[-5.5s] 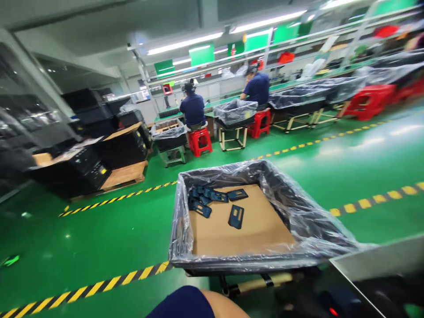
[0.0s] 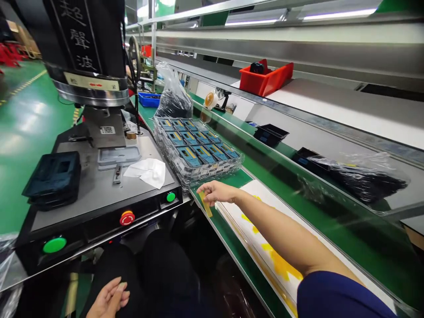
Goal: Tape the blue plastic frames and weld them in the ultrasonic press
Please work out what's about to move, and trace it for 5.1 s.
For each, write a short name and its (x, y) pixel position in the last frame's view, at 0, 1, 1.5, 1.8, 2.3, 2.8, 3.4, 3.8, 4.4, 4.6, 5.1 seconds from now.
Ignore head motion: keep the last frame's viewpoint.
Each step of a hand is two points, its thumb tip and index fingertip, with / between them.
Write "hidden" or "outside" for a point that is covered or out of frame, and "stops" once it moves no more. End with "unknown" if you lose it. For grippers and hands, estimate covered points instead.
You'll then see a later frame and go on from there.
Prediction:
blue plastic frame: (53, 173) (53, 173) (53, 173) (53, 173) (53, 173) (53, 173) (57, 176) (103, 303) (123, 294) (123, 294) (120, 297)
yellow tape strip: (206, 204) (157, 242) (159, 242) (156, 242) (160, 238) (158, 230) (159, 229) (151, 229) (125, 279) stops
left hand: (123, 283)/(120, 278) outside unknown
right hand: (203, 202)/(197, 194) (153, 235)/(157, 233) (154, 236)/(157, 236) (151, 234)/(156, 232) (158, 229)/(161, 228) (159, 218)/(161, 217) (160, 217)/(163, 216) (160, 217)/(161, 216) (149, 274)/(140, 283) (150, 273)/(141, 282) (147, 272)/(139, 279)

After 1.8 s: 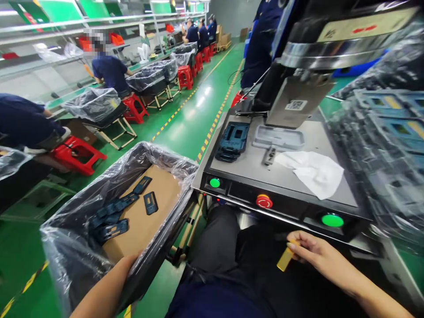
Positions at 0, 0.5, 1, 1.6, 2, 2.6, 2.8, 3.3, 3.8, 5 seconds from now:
blue plastic frame: (234, 136) (234, 136) (234, 136) (240, 142) (239, 257) (252, 269) (253, 269) (247, 266) (245, 262) (252, 266)
yellow tape strip: (287, 256) (294, 257) (299, 248) (302, 249) (298, 243) (259, 261) (258, 260) (255, 259) (250, 252) (255, 256)
black bin lined with clear plastic: (143, 217) (160, 214) stops
right hand: (285, 243)/(288, 245) (295, 245)/(298, 246) (308, 237)/(309, 238) (312, 238)/(313, 239) (322, 242)/(317, 239) (287, 287)/(275, 283) (286, 286)/(274, 282) (281, 279)/(270, 276) (273, 268)/(265, 252) (274, 261)/(278, 262)

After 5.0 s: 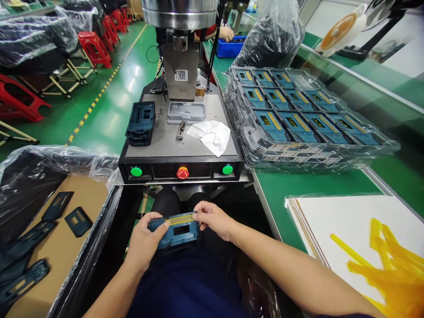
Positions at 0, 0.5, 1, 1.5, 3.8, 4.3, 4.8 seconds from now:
blue plastic frame: (174, 231) (177, 231) (178, 227) (184, 243) hidden (184, 108) (187, 109)
yellow tape strip: (180, 220) (184, 220) (184, 216) (182, 226) hidden (181, 105) (183, 113)
left hand: (170, 220)/(163, 219) (173, 221)/(165, 219) (172, 219)/(164, 218) (183, 236)/(190, 226) unknown
right hand: (192, 217)/(196, 215) (197, 218)/(199, 213) (197, 223)/(193, 212) (189, 226)/(189, 218) unknown

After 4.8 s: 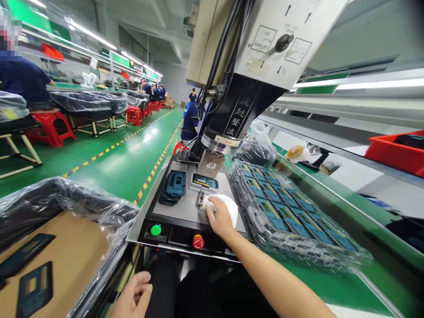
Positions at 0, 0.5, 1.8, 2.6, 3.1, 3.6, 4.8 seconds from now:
left hand: (152, 284)/(150, 275) (169, 259)/(165, 235) (170, 309)/(171, 283) (165, 309)/(170, 283) stops
right hand: (208, 206)/(207, 199) (230, 242)/(229, 250) (227, 214)/(226, 220) (207, 186)/(211, 191) (206, 184)/(210, 190) (205, 184)/(206, 188) (205, 189)/(205, 191)

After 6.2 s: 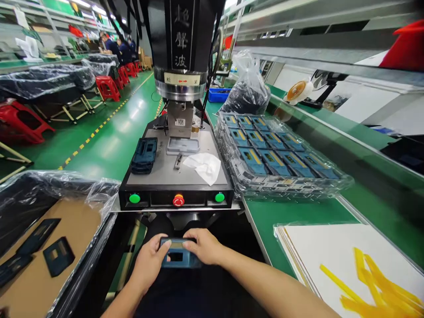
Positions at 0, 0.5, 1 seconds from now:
left hand: (171, 238)/(171, 237) (168, 235)/(162, 227) (158, 231)/(160, 230)
right hand: (185, 243)/(182, 243) (181, 234)/(178, 238) (182, 230)/(180, 235)

